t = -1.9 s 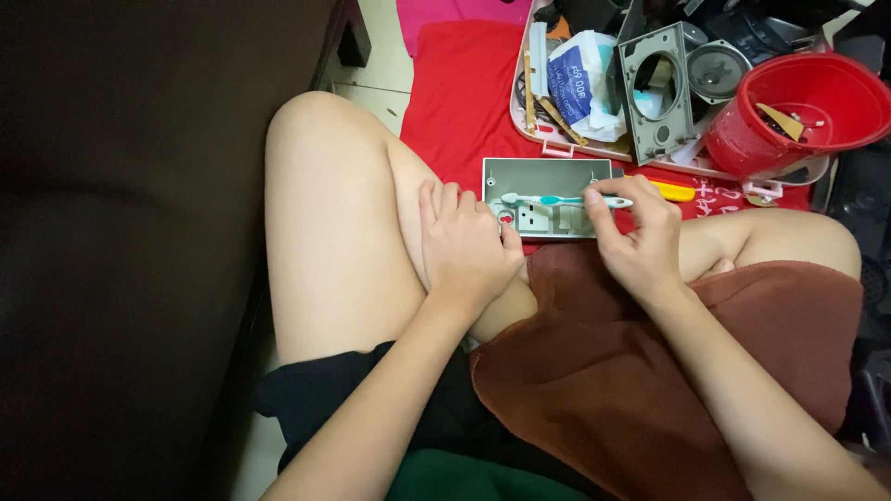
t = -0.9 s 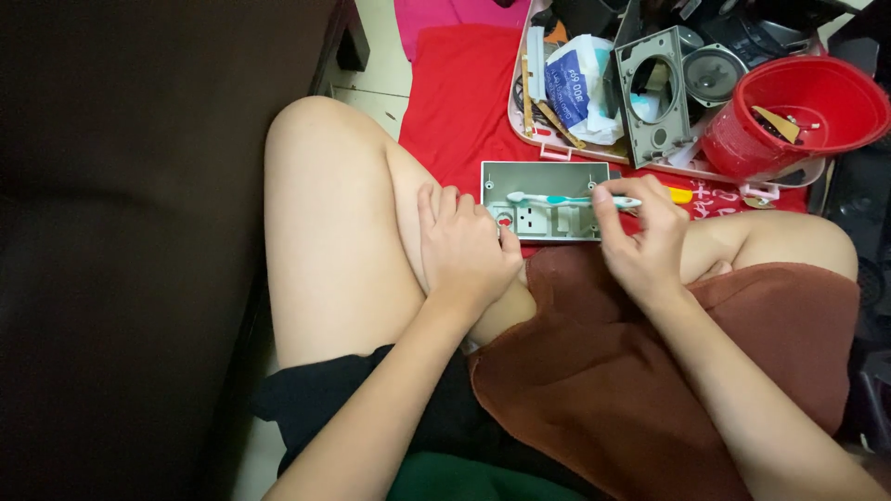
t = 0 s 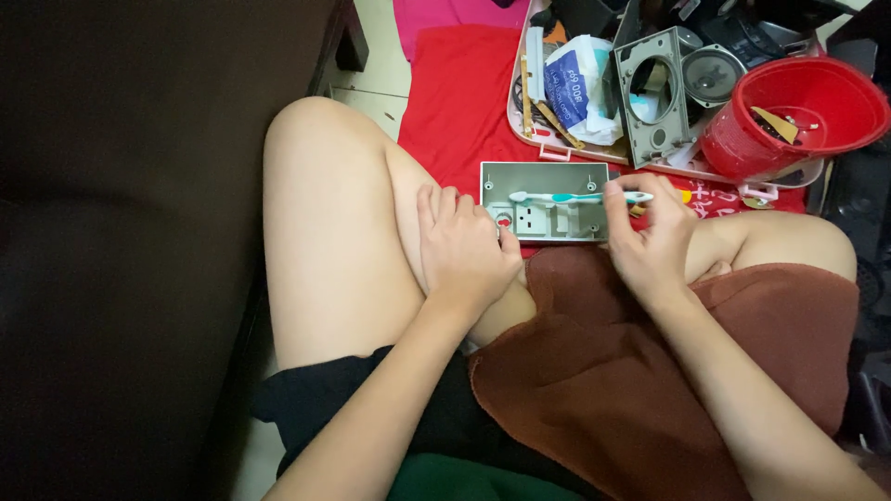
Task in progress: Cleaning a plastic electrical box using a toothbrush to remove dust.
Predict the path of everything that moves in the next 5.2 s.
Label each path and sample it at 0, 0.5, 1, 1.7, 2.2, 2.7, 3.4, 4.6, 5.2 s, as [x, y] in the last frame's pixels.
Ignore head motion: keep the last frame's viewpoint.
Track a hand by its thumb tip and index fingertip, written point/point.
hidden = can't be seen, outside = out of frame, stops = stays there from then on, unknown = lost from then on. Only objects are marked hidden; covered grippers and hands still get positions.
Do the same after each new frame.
white and teal toothbrush: [581, 198] [584, 195] [616, 192] [607, 195] [572, 199] [573, 198] [573, 200] [572, 207] [580, 208]
right hand: [609, 186]/[609, 190] [609, 185]/[601, 186] [643, 174]/[635, 170] [619, 188]/[610, 176] [590, 190]/[584, 185] [614, 176]/[602, 182] [613, 175]/[605, 181] [611, 179]/[601, 184] [619, 177]/[607, 184]

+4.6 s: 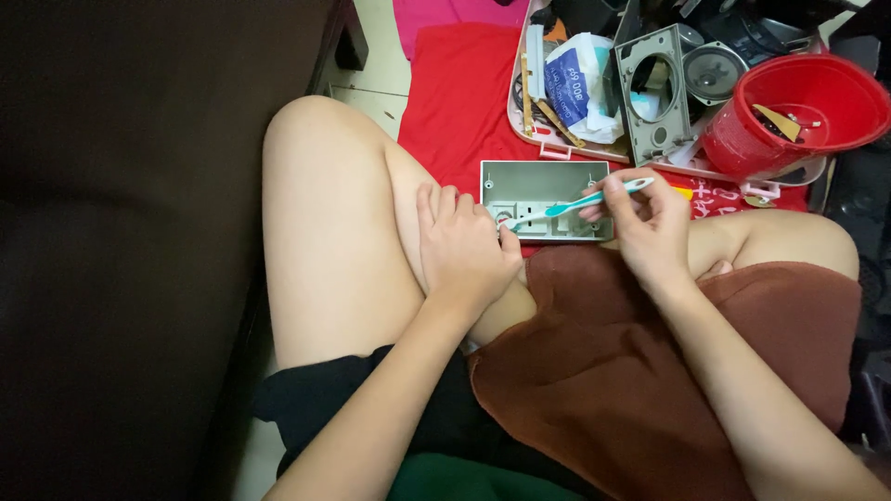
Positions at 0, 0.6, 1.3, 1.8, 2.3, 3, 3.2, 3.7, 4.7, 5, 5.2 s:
right hand: [612, 178]/[602, 183] [619, 176]/[607, 183] [611, 180]/[601, 183] [617, 173]/[614, 176] [618, 181]/[620, 178] [617, 178]/[617, 177] [603, 184]/[603, 182] [618, 178]/[615, 181] [616, 179]/[614, 179] [600, 189]/[601, 186] [609, 184]/[609, 184]

